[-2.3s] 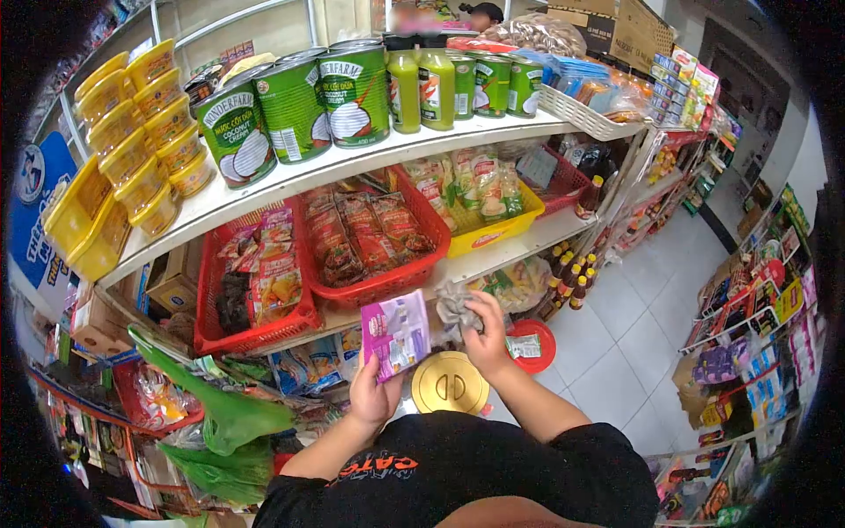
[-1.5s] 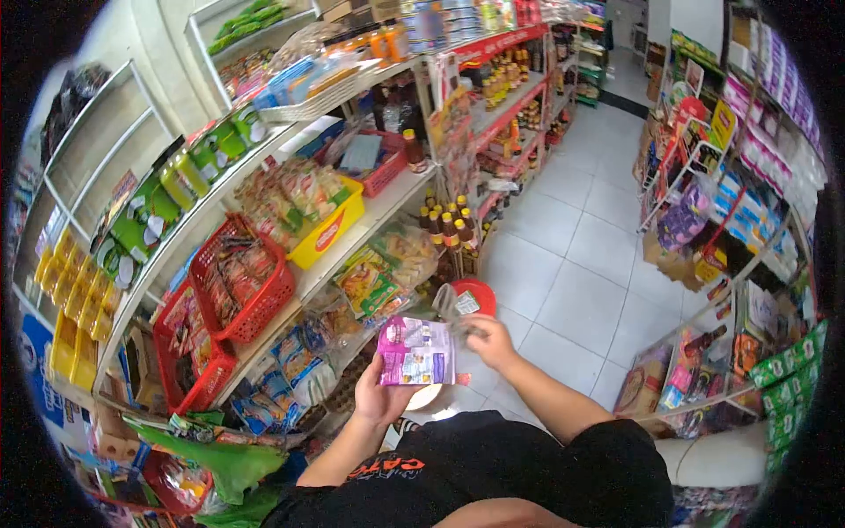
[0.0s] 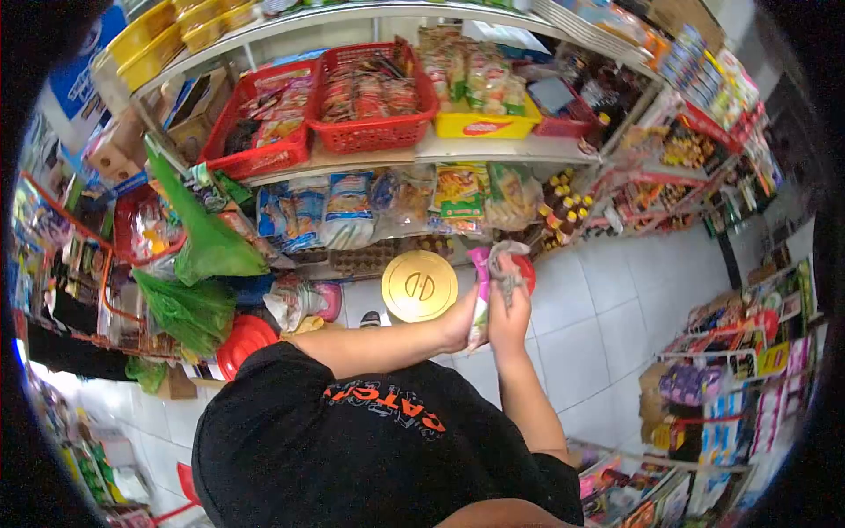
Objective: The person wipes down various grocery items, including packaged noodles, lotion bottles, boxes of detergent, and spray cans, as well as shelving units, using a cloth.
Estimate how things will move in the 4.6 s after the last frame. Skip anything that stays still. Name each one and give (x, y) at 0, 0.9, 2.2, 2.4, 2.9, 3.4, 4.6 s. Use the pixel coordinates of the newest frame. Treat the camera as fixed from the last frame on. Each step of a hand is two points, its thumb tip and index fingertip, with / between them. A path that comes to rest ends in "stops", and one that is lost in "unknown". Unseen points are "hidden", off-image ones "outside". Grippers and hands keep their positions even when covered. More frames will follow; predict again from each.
purple food packet: (478, 298) (249, 90) hidden hidden hidden hidden hidden
grey cleaning cloth: (506, 265) (387, 230) (284, 397) (247, 465) (222, 525) (149, 506) hidden
left hand: (482, 274)/(512, 284) (272, 88)/(270, 96) (204, 463)/(205, 454) (204, 527)/(204, 519) outside unknown
right hand: (491, 287)/(500, 260) (385, 222)/(386, 225) (272, 388)/(270, 387) (237, 460)/(230, 456) (214, 518)/(212, 524) (143, 512)/(142, 511) unknown

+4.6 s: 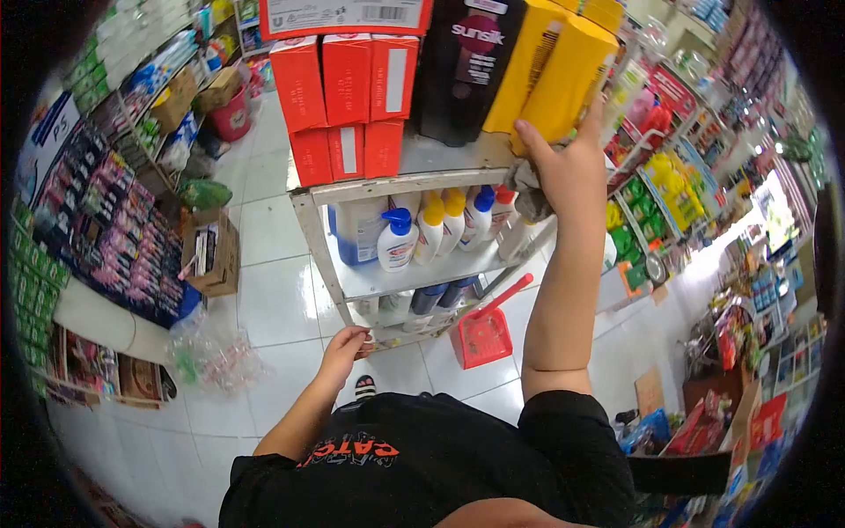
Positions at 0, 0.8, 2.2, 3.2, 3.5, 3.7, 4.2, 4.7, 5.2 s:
grey cleaning cloth: (529, 190) (307, 407) outside (220, 312) (257, 346) (286, 333) (222, 335) (244, 279) (184, 303)
yellow pump bottle: (565, 77) (388, 306) hidden (219, 277) (241, 312) (243, 306) (248, 298) (291, 272) (233, 293)
left hand: (361, 334)/(368, 333) (246, 350)/(276, 291) outside (183, 274)/(238, 290) (200, 296)/(260, 313) (197, 297)/(264, 312) (204, 317)/(252, 264) (255, 321)/(231, 289) (197, 330)/(180, 298)
right hand: (527, 126)/(602, 98) (301, 382)/(377, 313) outside (224, 324)/(245, 306) (264, 333)/(270, 296) (284, 335)/(310, 309) (240, 349)/(241, 314) (252, 328)/(309, 289) (223, 358)/(245, 269)

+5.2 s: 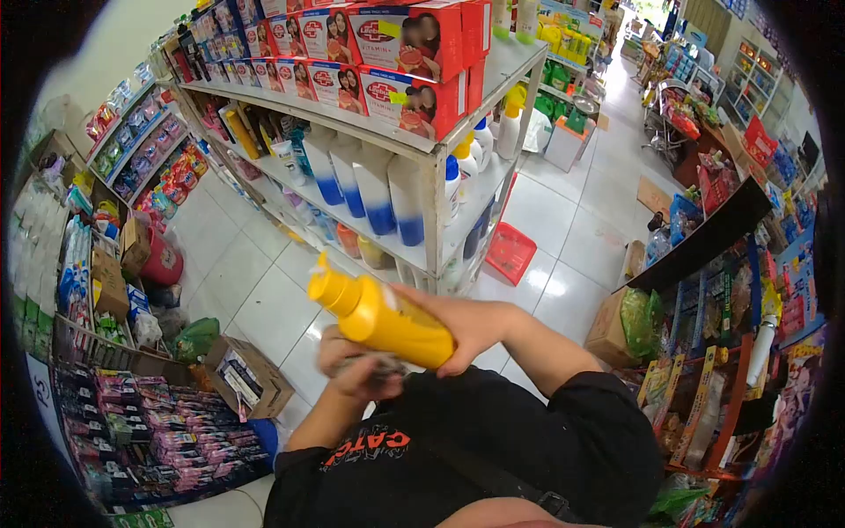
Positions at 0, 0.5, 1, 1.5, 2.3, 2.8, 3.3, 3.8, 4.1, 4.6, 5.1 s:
grey cleaning cloth: (372, 368) (378, 350) (382, 335) (386, 322) (297, 366) (291, 373) (302, 372) (308, 367) (312, 364) (320, 359) (287, 380)
yellow pump bottle: (389, 323) (382, 306) (439, 299) (478, 308) (514, 3) outside outside outside outside hidden hidden
red Lifebuoy soap box: outside outside outside outside outside outside outside (322, 360) (327, 351) (298, 330) (290, 346)
left hand: (405, 380)/(372, 363) (382, 325)/(348, 307) (405, 309)/(423, 306) (357, 297)/(371, 290) (266, 357)/(273, 351) (264, 366)/(270, 359) (274, 362)/(280, 350) (241, 366)/(272, 311) (275, 355)/(291, 306) (257, 346)/(267, 327) (268, 373)/(262, 367)
right hand: (446, 377)/(390, 286) (423, 371)/(399, 270) (415, 369)/(415, 281) (482, 309)/(450, 259) (502, 28)/outside outside (438, 5)/outside (335, 399)/(291, 382) (344, 386)/(295, 361) (332, 360)/(322, 317) (301, 381)/(287, 359)

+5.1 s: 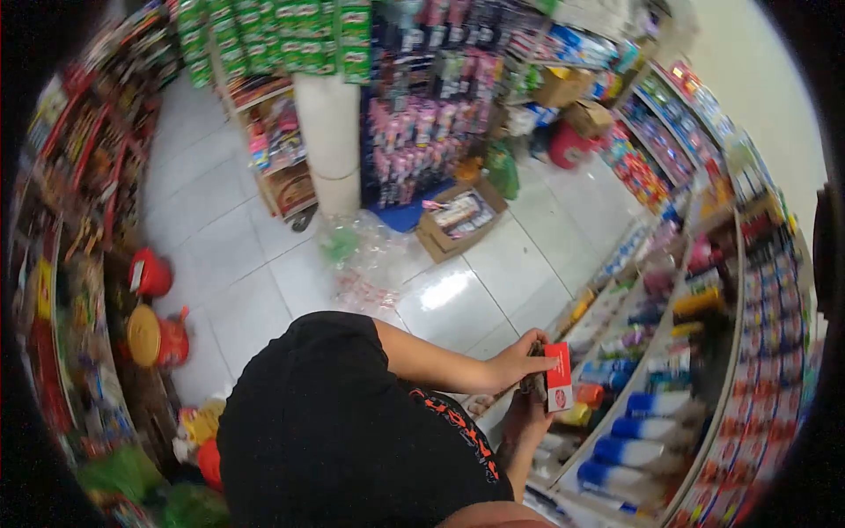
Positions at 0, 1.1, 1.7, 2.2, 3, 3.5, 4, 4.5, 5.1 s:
grey cleaning cloth: (535, 371) (361, 183) (379, 149) (316, 204) (438, 469) (450, 502) outside (479, 520) (511, 480)
red Lifebuoy soap box: (557, 376) (338, 207) (372, 177) (335, 235) (466, 468) (471, 493) outside (498, 472) (490, 507)
left hand: (553, 362)/(550, 345) (308, 195)/(311, 195) (369, 168)/(357, 172) (352, 225)/(330, 235) (474, 463)/(479, 472) (483, 488)/(486, 504) outside (523, 496)/(529, 492) (517, 490)/(532, 484)
right hand: (534, 390)/(549, 372) (366, 187)/(362, 175) (381, 155)/(371, 148) (317, 201)/(314, 210) (437, 460)/(433, 475) (454, 502)/(455, 498) outside (473, 516)/(496, 516) outside

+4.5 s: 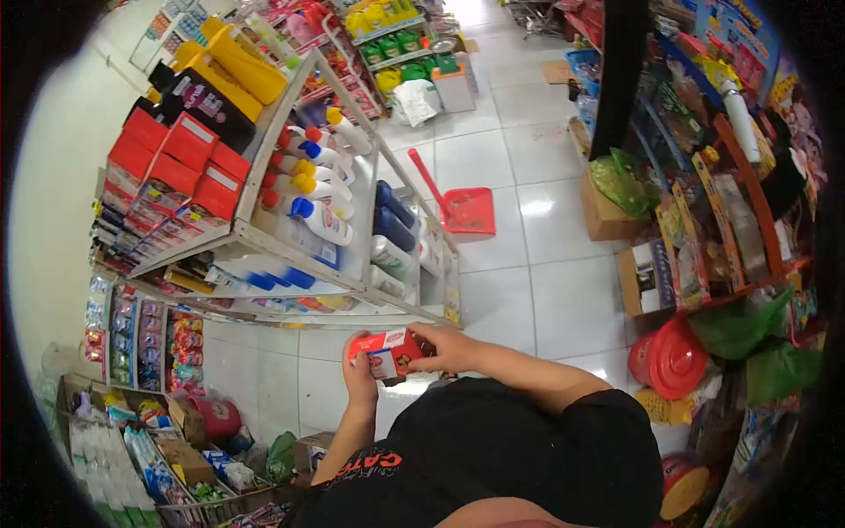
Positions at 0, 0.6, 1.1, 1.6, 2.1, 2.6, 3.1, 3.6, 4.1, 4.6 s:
grey cleaning cloth: (421, 345) (370, 363) (306, 366) (246, 395) (276, 432) (308, 473) (290, 509) (262, 468) (171, 370) (182, 325)
red Lifebuoy soap box: (389, 354) (408, 330) (356, 130) (226, 32) hidden hidden hidden hidden hidden hidden
left hand: (363, 350)/(364, 333) (371, 347)/(358, 339) (313, 361)/(306, 355) (247, 390)/(243, 388) (275, 423)/(270, 423) (304, 464)/(300, 466) (276, 514)/(274, 509) (250, 474)/(253, 464) (196, 423)/(200, 420) (174, 394)/(177, 393)
right hand: (415, 368)/(406, 331) (430, 349)/(430, 319) (376, 170)/(405, 96) (226, 34)/(237, 6) (248, 259)/(235, 235) (277, 415)/(255, 404) (207, 425)/(203, 403) (272, 458)/(262, 463) (168, 365)/(165, 359) (176, 314)/(180, 315)

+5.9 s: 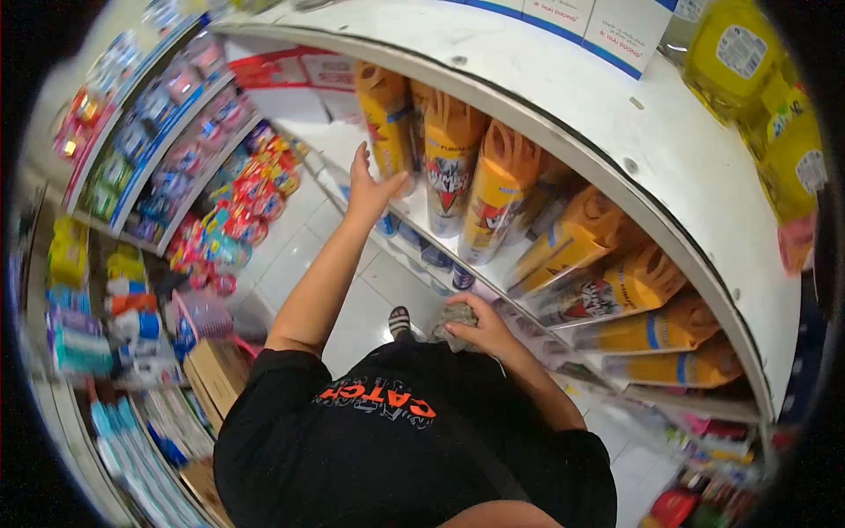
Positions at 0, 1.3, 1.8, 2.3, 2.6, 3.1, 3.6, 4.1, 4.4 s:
grey cleaning cloth: (457, 325) (350, 492) (342, 517) (351, 520) outside (365, 504) (382, 503) (347, 465) (372, 461)
orange Jumbo Vape spray can: (385, 125) (413, 453) (397, 511) (375, 502) outside (393, 491) (370, 475) (378, 440) (350, 450)
left hand: (402, 175)/(362, 145) (332, 478)/(391, 465) (332, 501)/(388, 495) (325, 489)/(344, 490) (324, 509)/(339, 510) (344, 479)/(371, 470) (358, 466)/(363, 477) (382, 426)/(385, 446) (369, 446)/(368, 459)
right hand: (448, 328)/(448, 308) (346, 490)/(390, 498) (323, 498)/(351, 519) outside/(388, 520) outside (385, 516)/(400, 500) (349, 485)/(367, 485) (323, 462)/(328, 461) (364, 462)/(378, 461)

